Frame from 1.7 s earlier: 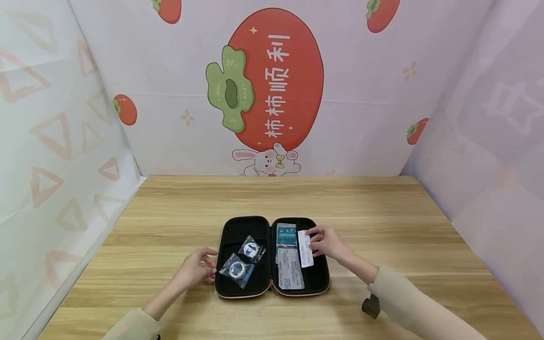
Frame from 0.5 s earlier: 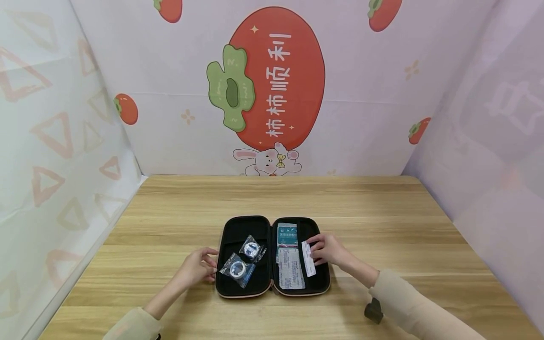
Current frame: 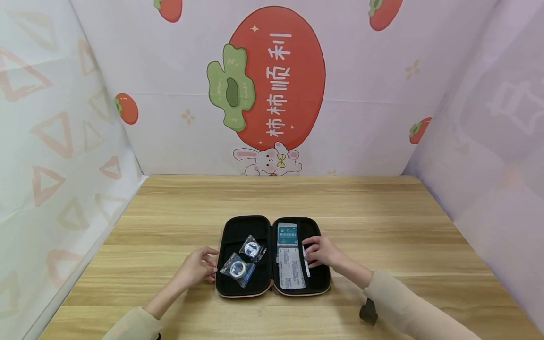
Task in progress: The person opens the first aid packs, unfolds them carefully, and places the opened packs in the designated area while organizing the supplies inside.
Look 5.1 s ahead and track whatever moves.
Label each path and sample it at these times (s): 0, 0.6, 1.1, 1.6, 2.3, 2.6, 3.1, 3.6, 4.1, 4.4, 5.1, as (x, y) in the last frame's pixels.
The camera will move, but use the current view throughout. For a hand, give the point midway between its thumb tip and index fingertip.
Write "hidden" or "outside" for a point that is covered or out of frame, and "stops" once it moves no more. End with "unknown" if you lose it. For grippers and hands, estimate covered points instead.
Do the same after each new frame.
left hand: (215, 264) (215, 265) (215, 264) (215, 265) (214, 264) (218, 255) (236, 265) (240, 270) stops
right hand: (304, 252) (304, 253) (317, 245) (323, 244) (323, 252) (323, 252) unknown

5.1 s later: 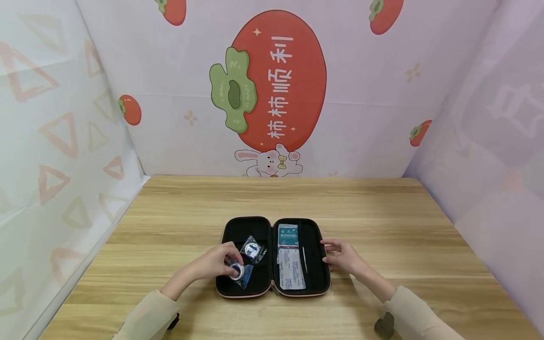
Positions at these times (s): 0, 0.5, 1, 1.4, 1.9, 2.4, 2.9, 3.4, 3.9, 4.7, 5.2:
tape roll in clear wrapper: (236, 271) (236, 269) (241, 255) (244, 254) (244, 255) (243, 258) (242, 263) (242, 267) (242, 272) (242, 279) (242, 281)
left hand: (238, 273) (237, 268) (240, 255) (243, 254) (242, 255) (241, 257) (242, 261) (241, 264) (240, 268) (238, 272) (243, 269)

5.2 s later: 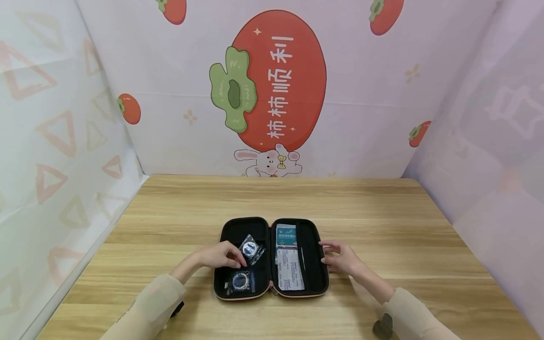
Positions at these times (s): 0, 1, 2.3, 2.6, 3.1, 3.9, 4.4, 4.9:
left hand: (241, 269) (248, 249) (249, 258) (249, 258) (248, 254) (246, 248) (245, 247) (245, 244)

